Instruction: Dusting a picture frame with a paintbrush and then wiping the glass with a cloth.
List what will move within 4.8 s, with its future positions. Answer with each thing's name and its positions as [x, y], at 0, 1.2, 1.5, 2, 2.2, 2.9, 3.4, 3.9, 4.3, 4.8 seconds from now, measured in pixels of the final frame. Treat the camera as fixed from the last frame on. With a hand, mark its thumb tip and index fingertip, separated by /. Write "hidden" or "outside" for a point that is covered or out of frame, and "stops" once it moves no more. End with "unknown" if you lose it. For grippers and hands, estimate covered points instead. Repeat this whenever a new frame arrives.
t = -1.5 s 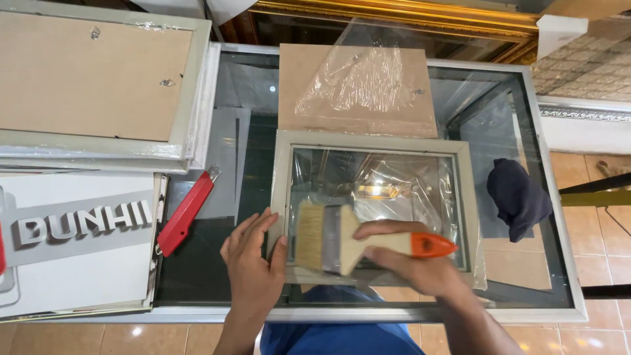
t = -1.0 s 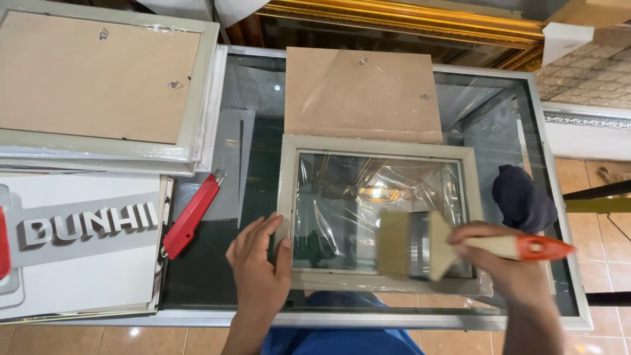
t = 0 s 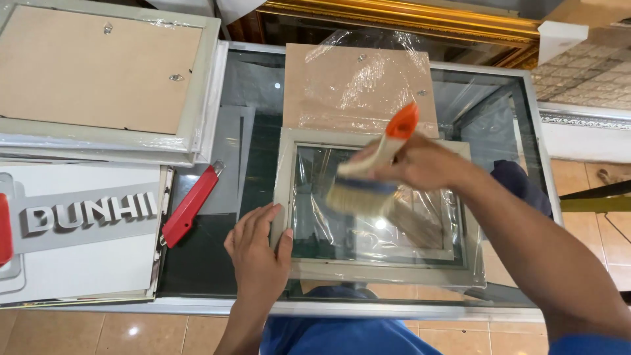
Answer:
paintbrush with orange-tipped handle: [376, 166] [426, 236] [451, 128] [465, 228] [504, 121] [340, 173] [449, 137] [341, 141] [320, 149] [417, 165]
left hand: [289, 234]/[279, 209] [287, 235]/[278, 209] [287, 235]/[277, 210] [288, 237]/[278, 210] [288, 233]/[280, 207] [353, 186]/[359, 157] [469, 145]/[470, 124] [351, 150]/[357, 131] [339, 154]/[344, 134] [428, 170]/[435, 155]
right hand: [373, 173]/[359, 163] [431, 253]/[409, 241] [436, 145]/[427, 120] [471, 236]/[449, 230] [500, 137]/[487, 117] [465, 152]/[456, 130] [520, 134]/[481, 114] [471, 136]/[453, 132] [487, 132]/[455, 130] [481, 131]/[455, 129]

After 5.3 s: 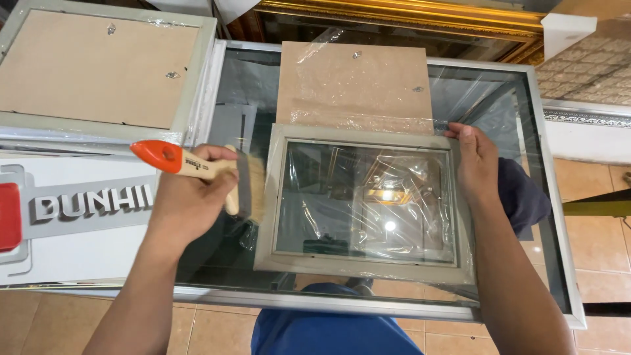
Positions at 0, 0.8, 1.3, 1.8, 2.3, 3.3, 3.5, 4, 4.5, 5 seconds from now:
paintbrush with orange-tipped handle: [210, 172] [319, 211] [349, 207] [293, 209] [321, 195] [381, 93] [390, 219] [424, 206] [443, 186] [445, 127]
left hand: [235, 177]/[241, 160] [324, 219]/[335, 201] [367, 220]/[376, 200] [301, 216]/[314, 200] [313, 210]/[318, 200] [384, 118]/[382, 108] [391, 242]/[396, 224] [425, 231]/[428, 209] [453, 209]/[450, 190] [457, 151]/[463, 126]
right hand: [466, 128]/[449, 126] [468, 129]/[451, 126] [462, 128]/[446, 127] [461, 129]/[449, 126] [458, 131]/[448, 127] [459, 132]/[449, 129] [457, 128]/[448, 128] [472, 124]/[448, 128] [471, 126]/[447, 137] [486, 124]/[447, 129]

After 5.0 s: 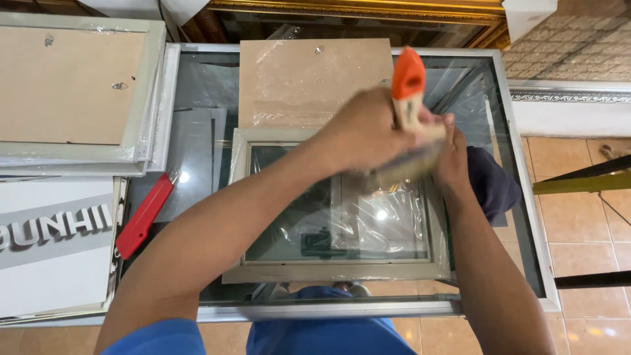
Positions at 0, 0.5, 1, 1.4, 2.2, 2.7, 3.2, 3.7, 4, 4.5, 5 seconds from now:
paintbrush with orange-tipped handle: [407, 123] [393, 82] [420, 134] [283, 132] [289, 185] [433, 189] [403, 227] [459, 185] [414, 198] [413, 116] [354, 198]
pale grey picture frame with glass: [335, 204] [334, 206] [334, 206] [348, 206] [345, 210] [348, 210] [345, 209] [347, 208] [344, 208] [345, 209] [349, 209]
left hand: [420, 147]/[425, 120] [398, 91]/[403, 77] [275, 118]/[281, 101] [248, 131]/[247, 133] [259, 134]/[249, 137] [260, 134]/[250, 136] [259, 134]/[250, 137] [256, 132]/[249, 135] [252, 129]/[246, 137] [257, 132]/[248, 136] [259, 133]/[250, 137]
right hand: [452, 115]/[416, 122] [466, 113]/[434, 103] [385, 173]/[421, 109] [251, 185]/[265, 124] [261, 236]/[286, 222] [426, 227]/[450, 165] [367, 262]/[380, 216] [456, 201]/[445, 180] [416, 201]/[401, 184] [396, 132]/[397, 111] [361, 214]/[356, 203]

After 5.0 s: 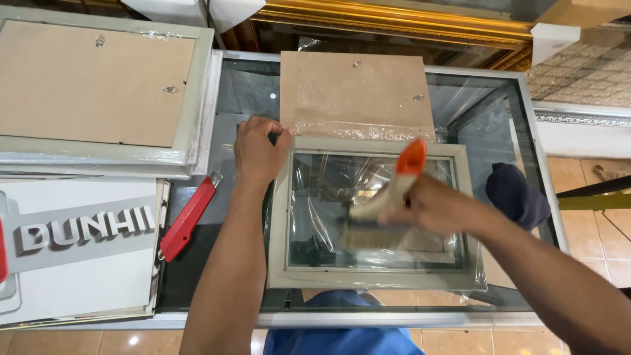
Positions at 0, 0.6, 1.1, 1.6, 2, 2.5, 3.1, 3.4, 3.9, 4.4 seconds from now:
paintbrush with orange-tipped handle: [387, 200] [356, 242] [309, 245] [371, 234] [386, 233] [352, 210] [424, 172] [394, 152] [491, 234] [486, 256]
left hand: [290, 134]/[281, 139] [286, 133]/[279, 140] [278, 133]/[275, 125] [284, 132]/[279, 132] [288, 130]/[280, 133] [285, 124]/[279, 133] [278, 124]/[275, 132] [284, 125]/[278, 130] [288, 133]/[281, 135] [287, 133]/[280, 138]
right hand: [395, 215]/[388, 205] [352, 259]/[343, 248] [316, 237]/[289, 226] [371, 254]/[364, 228] [379, 242]/[376, 235] [345, 216]/[335, 199] [408, 175]/[399, 159] [391, 152]/[383, 139] [497, 234]/[478, 229] [478, 254]/[467, 258]

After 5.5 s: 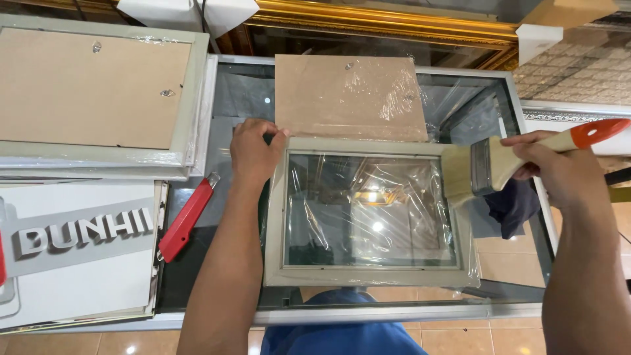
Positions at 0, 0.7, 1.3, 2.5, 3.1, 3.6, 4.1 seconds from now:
paintbrush with orange-tipped handle: [523, 156] [336, 245] [401, 224] [381, 178] [447, 164] [466, 172] [494, 163]
right hand: [526, 152]/[513, 144] [330, 246]/[322, 235] [398, 225]/[391, 210] [376, 179]/[364, 170] [445, 153]/[440, 149] [468, 169]/[459, 161] [494, 156]/[492, 146]

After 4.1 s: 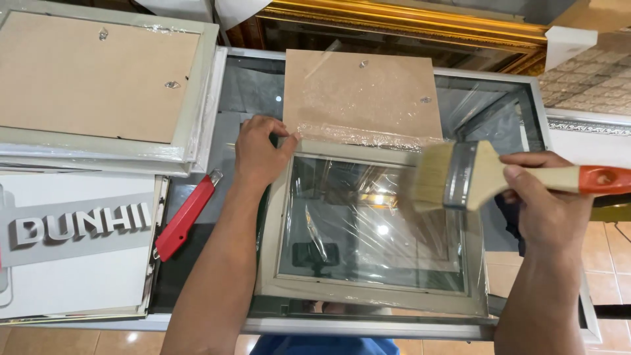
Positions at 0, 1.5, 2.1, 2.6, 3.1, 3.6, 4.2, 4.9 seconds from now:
paintbrush with orange-tipped handle: [513, 178] [309, 112] [322, 107] [358, 92] [385, 96] [385, 140] [384, 118] [432, 110]
left hand: [294, 138]/[284, 140] [311, 139]/[295, 129] [328, 134]/[318, 105] [348, 110]/[345, 89] [379, 119]/[377, 89] [383, 161]/[380, 142] [383, 142]/[379, 124] [430, 132]/[419, 124]
right hand: [514, 171]/[512, 160] [433, 172]/[428, 155] [434, 165]/[428, 154] [441, 163]/[432, 154] [436, 165]/[431, 156] [435, 165]/[428, 156] [440, 162]/[432, 153] [485, 142]/[451, 142]

